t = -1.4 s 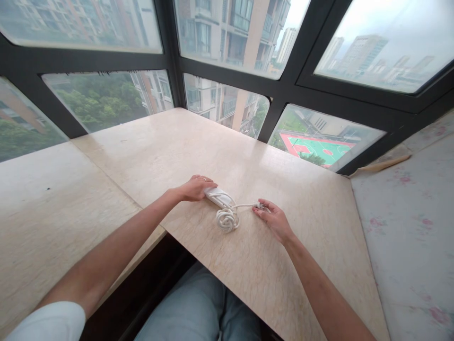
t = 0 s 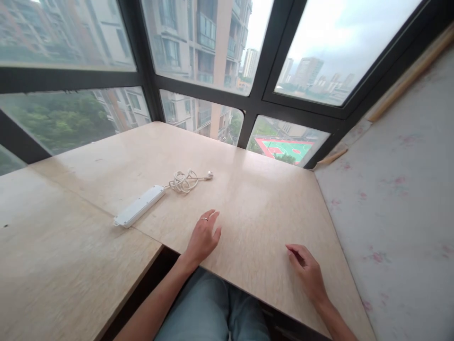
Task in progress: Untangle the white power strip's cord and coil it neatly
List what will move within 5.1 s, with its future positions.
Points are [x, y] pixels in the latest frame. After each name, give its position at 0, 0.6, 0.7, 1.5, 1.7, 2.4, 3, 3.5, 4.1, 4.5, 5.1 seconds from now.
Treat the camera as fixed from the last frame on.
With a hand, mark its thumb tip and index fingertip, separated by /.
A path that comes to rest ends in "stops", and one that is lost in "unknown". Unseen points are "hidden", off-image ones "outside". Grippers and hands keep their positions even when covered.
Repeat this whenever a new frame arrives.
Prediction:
white power strip with cord: [142, 205] [142, 205] [142, 205] [142, 205] [142, 205] [142, 205] [142, 205] [142, 205] [142, 205] [150, 197] [151, 197]
left hand: [219, 226]/[220, 213] [249, 231]/[252, 231] [248, 232]/[251, 232] [246, 231]/[249, 231] [245, 231]/[249, 231] [245, 231]/[249, 231] [244, 232]/[249, 233] [244, 236]/[249, 234] [173, 188]/[172, 180] [160, 200]/[148, 190] [159, 197]/[150, 192]
right hand: [289, 251]/[286, 248] [309, 251]/[303, 248] [310, 253]/[303, 249] [309, 254]/[303, 251] [309, 254]/[303, 251] [308, 253]/[302, 250] [306, 253]/[302, 251] [292, 226]/[288, 225] stops

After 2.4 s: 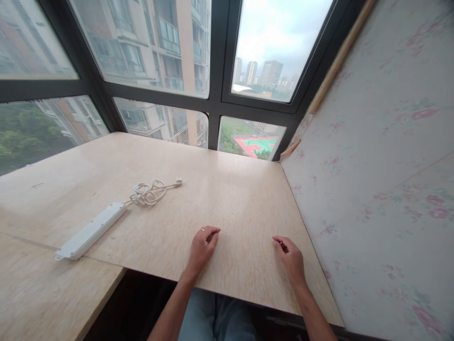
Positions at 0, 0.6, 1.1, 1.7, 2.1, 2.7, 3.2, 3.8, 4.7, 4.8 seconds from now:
white power strip with cord: [94, 229] [94, 229] [94, 229] [94, 229] [105, 219] [107, 218] [106, 219] [108, 221] [106, 224] [105, 224]
left hand: [216, 233]/[220, 232] [215, 235]/[220, 234] [215, 238]/[221, 236] [132, 204]/[132, 195] [121, 220]/[106, 211] [119, 217]/[107, 213] [115, 218]/[108, 212] [111, 218]/[111, 215] stops
right hand: [276, 241]/[273, 239] [275, 241]/[273, 239] [262, 218]/[259, 218] stops

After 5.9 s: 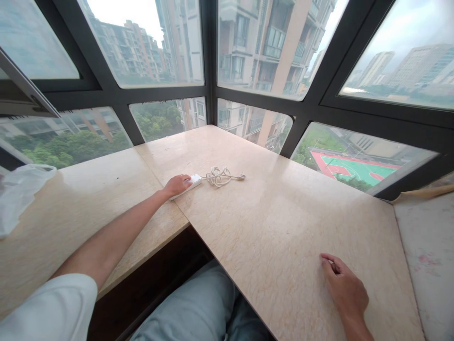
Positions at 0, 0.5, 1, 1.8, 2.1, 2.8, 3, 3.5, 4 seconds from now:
white power strip with cord: [189, 184] [189, 183] [192, 181] [253, 198] [275, 223] [292, 245] [294, 247] [280, 237] [269, 230]
left hand: [192, 182]/[192, 181] [194, 187]/[188, 177] [198, 183]/[191, 177] [257, 200]/[247, 183] [280, 220]/[269, 206] [301, 242]/[287, 229] [306, 247]/[292, 233] [287, 245]/[279, 230] [270, 236]/[267, 223]
right hand: [326, 259]/[322, 258] [326, 259]/[321, 257] [326, 259]/[322, 258] [325, 258]/[320, 255] [326, 248]/[318, 245] [330, 248]/[324, 241] [330, 248]/[328, 242] [359, 255]/[351, 254] [352, 252]/[344, 250]

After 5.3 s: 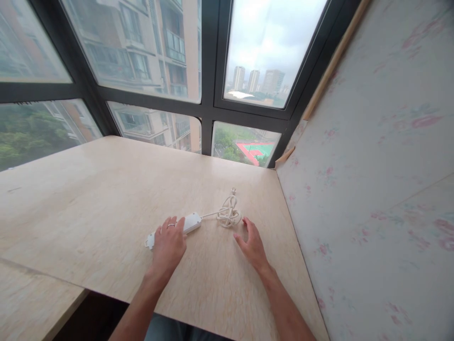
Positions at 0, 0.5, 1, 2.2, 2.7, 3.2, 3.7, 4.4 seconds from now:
white power strip with cord: [177, 228] [175, 230] [175, 231] [170, 223] [172, 218] stops
left hand: [182, 233]/[186, 221] [225, 224]/[227, 215] [229, 227]/[230, 224] [211, 219]/[215, 216] [220, 223]/[219, 219] [222, 225]/[223, 220] [222, 226]/[224, 222] [219, 222]/[215, 212]
right hand: [237, 234]/[242, 218] [238, 234]/[242, 219] [237, 233]/[244, 219] [232, 246]/[237, 246] [239, 241]/[240, 245] [241, 244]/[242, 239] [227, 232]/[226, 228] [230, 227]/[228, 229]

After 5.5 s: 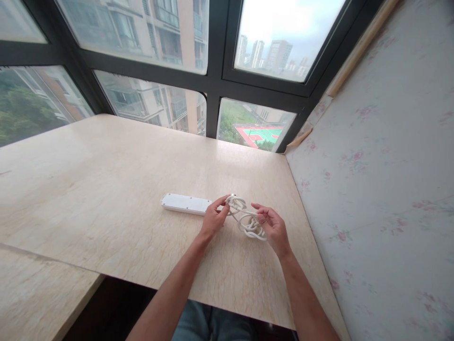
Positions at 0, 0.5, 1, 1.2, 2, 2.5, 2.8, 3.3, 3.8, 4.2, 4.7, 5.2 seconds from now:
left hand: [231, 204]/[232, 196] [233, 208]/[236, 206] [235, 209]/[234, 200] [235, 209]/[235, 204] [222, 199]/[219, 198] [218, 202]/[222, 217] [239, 218]/[236, 214] [242, 208]/[238, 214] [237, 204]/[235, 213] [240, 204]/[238, 215] [232, 203]/[228, 215] [237, 210]/[231, 222]
right hand: [258, 214]/[256, 216] [249, 217]/[243, 214] [254, 215]/[248, 215] [255, 215]/[250, 217] [286, 204]/[288, 203] [282, 205]/[286, 203] [276, 206]/[281, 205] [269, 212]/[273, 209] [265, 211]/[270, 208] [285, 206]/[293, 201] [294, 208]/[275, 199] [288, 214]/[274, 206]

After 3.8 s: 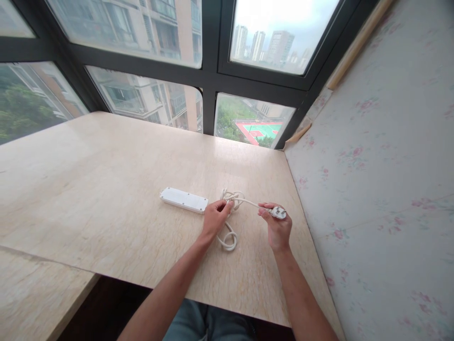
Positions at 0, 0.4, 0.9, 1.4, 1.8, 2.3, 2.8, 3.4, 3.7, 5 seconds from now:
left hand: [233, 202]/[231, 212] [236, 203]/[233, 214] [227, 202]/[224, 214] [233, 209]/[227, 220] [229, 209]/[224, 218] [221, 203]/[214, 214] [219, 205]/[213, 215] [228, 204]/[224, 218] [238, 213]/[229, 227] [229, 211]/[236, 219]
right hand: [261, 210]/[266, 207] [281, 204]/[290, 200] [290, 208]/[271, 197] [283, 214]/[269, 205] [270, 227]/[259, 205] [238, 222]/[243, 217] [241, 217]/[240, 225] [249, 214]/[250, 207] [241, 220]/[239, 210] [256, 216]/[251, 206]

